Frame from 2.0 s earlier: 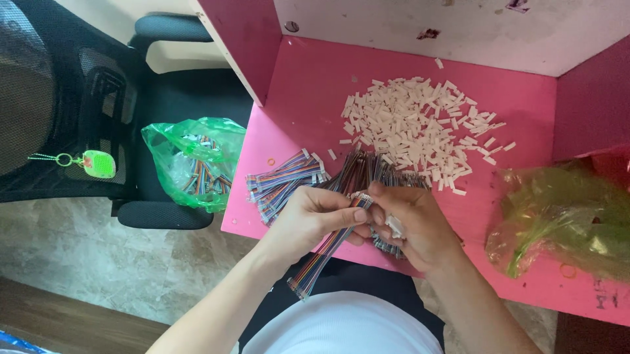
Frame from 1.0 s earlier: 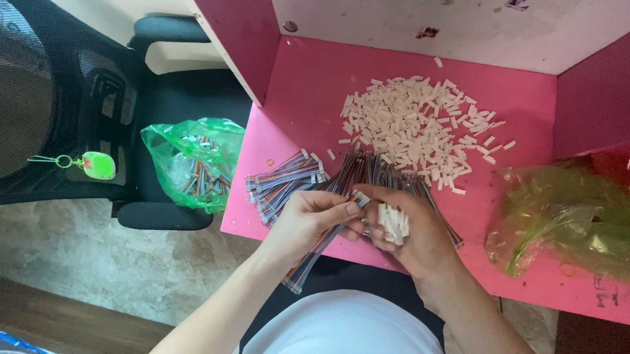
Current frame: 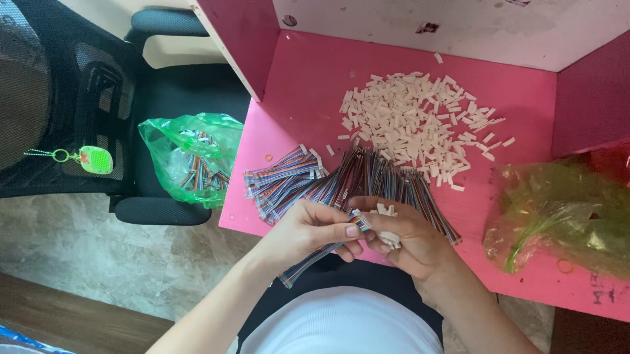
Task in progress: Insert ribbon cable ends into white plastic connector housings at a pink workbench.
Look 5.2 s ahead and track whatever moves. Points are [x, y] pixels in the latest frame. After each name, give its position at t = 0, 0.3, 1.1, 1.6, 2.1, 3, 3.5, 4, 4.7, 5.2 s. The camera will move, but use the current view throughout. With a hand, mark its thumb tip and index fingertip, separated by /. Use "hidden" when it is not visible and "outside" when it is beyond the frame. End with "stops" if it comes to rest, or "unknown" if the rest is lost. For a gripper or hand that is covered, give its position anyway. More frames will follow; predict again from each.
rainbow ribbon cable: [322, 252] [318, 251] [305, 242] [302, 239] [307, 233] [311, 225] [282, 169] hidden hidden hidden
rainbow ribbon cable: hidden hidden hidden hidden hidden hidden hidden hidden [328, 204] [328, 242]
handful of white connector housings: [388, 230] [396, 239] [406, 235] [406, 230] [398, 219] [399, 224] [434, 199] [382, 247] [366, 247] [391, 234]
white connector housing: hidden [362, 218] [367, 222] [364, 217] [363, 210] [366, 209] [314, 147] hidden hidden hidden
left hand: [353, 227]/[362, 234] [355, 230]/[361, 237] [351, 230]/[350, 240] [352, 231]/[348, 239] [355, 218]/[349, 227] [354, 215]/[343, 221] [325, 181]/[320, 170] [338, 224]/[340, 217] [319, 166]/[331, 168] [361, 206]/[364, 214]
right hand: [372, 214]/[354, 206] [372, 225]/[363, 225] [378, 220]/[366, 217] [375, 218]/[364, 212] [367, 213]/[364, 212] [373, 210]/[367, 205] [445, 159]/[419, 175] [363, 216]/[348, 230] [342, 251]/[337, 260] [371, 189]/[360, 198]

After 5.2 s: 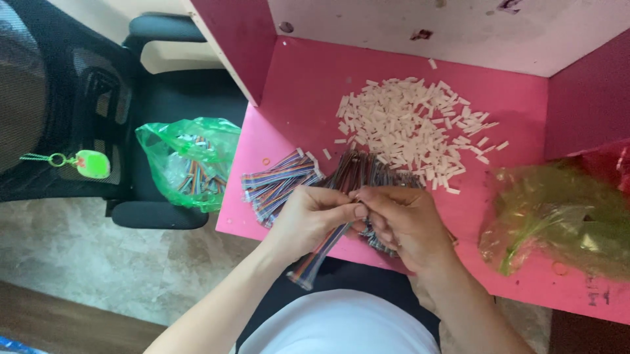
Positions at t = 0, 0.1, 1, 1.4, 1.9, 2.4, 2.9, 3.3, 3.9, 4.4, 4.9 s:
rainbow ribbon cable: [327, 244] [330, 241] [318, 243] [322, 256] [319, 256] [316, 256] [306, 246] [304, 242] [303, 240] [308, 239] [309, 233]
handful of white connector housings: [390, 236] [396, 233] [394, 227] [388, 231] [394, 240] [396, 240] [409, 244] [410, 242] [407, 229] [399, 223] [398, 230]
left hand: [360, 208]/[363, 216] [358, 210]/[368, 214] [350, 212]/[356, 217] [357, 235]/[364, 238] [356, 234]/[364, 236] [358, 237]/[361, 243] [351, 235]/[353, 243] [353, 231]/[352, 241] [351, 231]/[350, 239] [357, 227]/[350, 236] [355, 222]/[347, 232]
right hand: [369, 192]/[359, 200] [378, 191]/[362, 206] [394, 199]/[358, 198] [379, 202]/[365, 209] [373, 223]/[360, 218] [369, 225]/[360, 224] [381, 225]/[366, 221] [380, 223]/[368, 218] [374, 228]/[366, 219] [370, 223]/[365, 217] [371, 220]/[366, 217]

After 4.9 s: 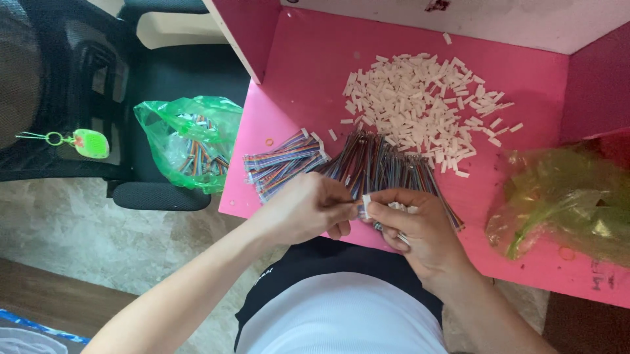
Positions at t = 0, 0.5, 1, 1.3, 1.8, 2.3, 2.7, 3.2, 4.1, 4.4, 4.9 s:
rainbow ribbon cable: [310, 220] [309, 220] [306, 213] [311, 216] [309, 208] hidden hidden hidden hidden hidden hidden
rainbow ribbon cable: hidden hidden hidden hidden hidden hidden hidden [347, 175] [322, 165] [325, 171] [332, 238]
handful of white connector housings: [402, 218] [397, 211] [397, 220] [394, 218] [396, 214] [432, 203] [377, 224] [378, 222] [377, 229] [374, 217] [402, 220]
white connector housing: [367, 206] [361, 206] [362, 204] [360, 199] [357, 194] hidden hidden hidden hidden hidden hidden
left hand: [357, 210]/[349, 220] [348, 212]/[342, 224] [353, 208]/[341, 217] [357, 205]/[351, 208] [351, 201]/[347, 205] [367, 209]/[365, 185] [355, 212]/[346, 207] [352, 203]/[362, 203] [340, 203]/[354, 202] [339, 195]/[350, 197] [364, 198]/[363, 208]
right hand: [373, 208]/[368, 205] [365, 212]/[362, 206] [371, 204]/[364, 200] [369, 201]/[363, 198] [366, 198]/[365, 192] [423, 166]/[408, 173] [364, 193]/[358, 210] [352, 223]/[351, 237] [347, 213]/[349, 227] [346, 218]/[347, 234] [376, 176]/[359, 184]

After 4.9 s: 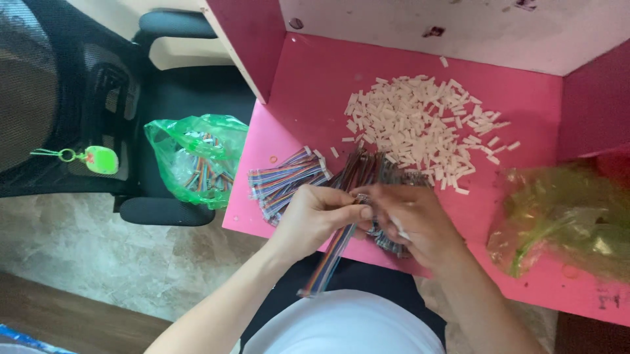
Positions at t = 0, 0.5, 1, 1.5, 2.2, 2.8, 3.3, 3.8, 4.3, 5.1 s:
rainbow ribbon cable: [334, 250] [333, 251] [328, 251] [320, 238] [315, 244] [305, 249] [304, 244] [302, 242] [303, 246] [315, 226]
handful of white connector housings: [403, 233] [397, 228] [401, 213] [386, 223] [395, 231] [405, 238] [406, 239] [407, 239] [391, 225] [398, 227]
white connector housing: hidden hidden hidden hidden hidden [365, 227] [367, 225] [364, 223] [356, 220] [365, 209]
left hand: [365, 211]/[365, 221] [360, 212]/[367, 217] [362, 212]/[368, 219] [348, 209]/[358, 213] [349, 221]/[357, 222] [350, 236]/[350, 246] [353, 231]/[350, 242] [351, 229]/[350, 238] [351, 233]/[344, 241] [363, 216]/[356, 229]
right hand: [377, 190]/[360, 197] [373, 193]/[364, 207] [367, 198]/[359, 201] [390, 200]/[354, 194] [372, 219]/[367, 211] [377, 225]/[366, 221] [378, 226]/[365, 221] [377, 225]/[367, 221] [359, 229]/[356, 221] [371, 210]/[364, 206]

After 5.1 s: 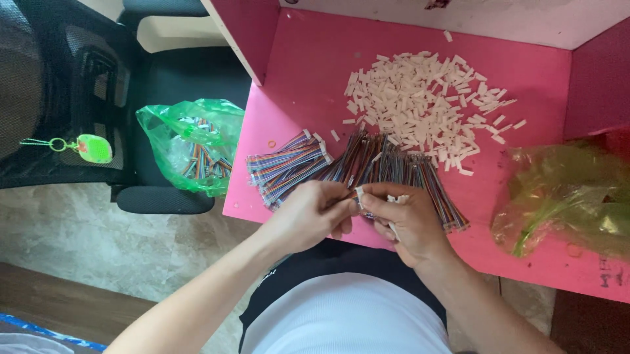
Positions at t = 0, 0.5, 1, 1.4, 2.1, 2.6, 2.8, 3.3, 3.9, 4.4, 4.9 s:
rainbow ribbon cable: [310, 216] [305, 193] [254, 134] stops
rainbow ribbon cable: hidden hidden hidden hidden [403, 200] [410, 185] [394, 168] [350, 185] [348, 226] [346, 230] [342, 235]
handful of white connector housings: [396, 214] [437, 208] [474, 203] [429, 249] [439, 255] [449, 260] [432, 255] [391, 243] [422, 227] [415, 222] [409, 216]
white connector housing: [360, 198] [347, 174] [281, 115] stops
left hand: [359, 205]/[352, 218] [337, 181]/[333, 181] [406, 238]/[415, 227] [392, 232]/[411, 224] [381, 214]/[374, 211] [391, 227]/[401, 226] [390, 220]/[403, 210] [345, 137]/[363, 136] [380, 196]/[385, 203] [380, 201]/[382, 209] [374, 203]/[378, 208]
right hand: [367, 198]/[360, 194] [375, 188]/[374, 179] [475, 161]/[451, 173] [413, 211]/[407, 239] [398, 242]/[406, 245] [415, 231]/[411, 244] [387, 226]/[383, 240] [357, 245]/[358, 260] [399, 176]/[393, 191] [396, 177]/[380, 193] [394, 178]/[384, 205]

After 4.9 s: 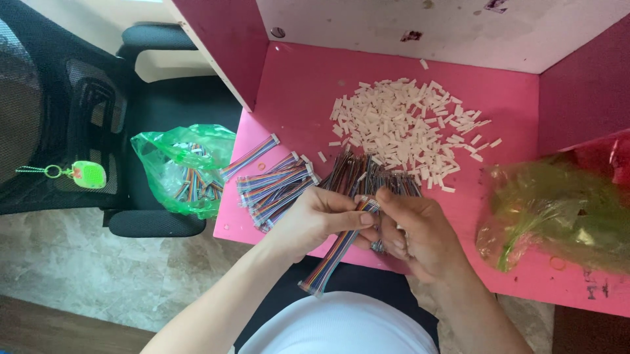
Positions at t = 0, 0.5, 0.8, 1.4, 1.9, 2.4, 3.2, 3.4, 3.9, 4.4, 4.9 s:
rainbow ribbon cable: [338, 250] [331, 244] [325, 239] [326, 249] [331, 251] [315, 244] [310, 239] stops
handful of white connector housings: [401, 230] [395, 227] [391, 225] [401, 231] [405, 243] [415, 247] stops
white connector housing: hidden hidden hidden [375, 216] [361, 215] [372, 220] stops
left hand: [366, 218]/[371, 223] [361, 212]/[370, 218] [351, 209]/[359, 214] [360, 225]/[368, 232] [364, 233]/[369, 240] [356, 228]/[358, 238] stops
right hand: [385, 194]/[376, 220] [381, 198]/[362, 205] [394, 197]/[371, 193] [378, 222]/[369, 207] [380, 218]/[365, 215] [385, 219]/[373, 215] [386, 216]/[372, 213] [383, 216]/[370, 212] stops

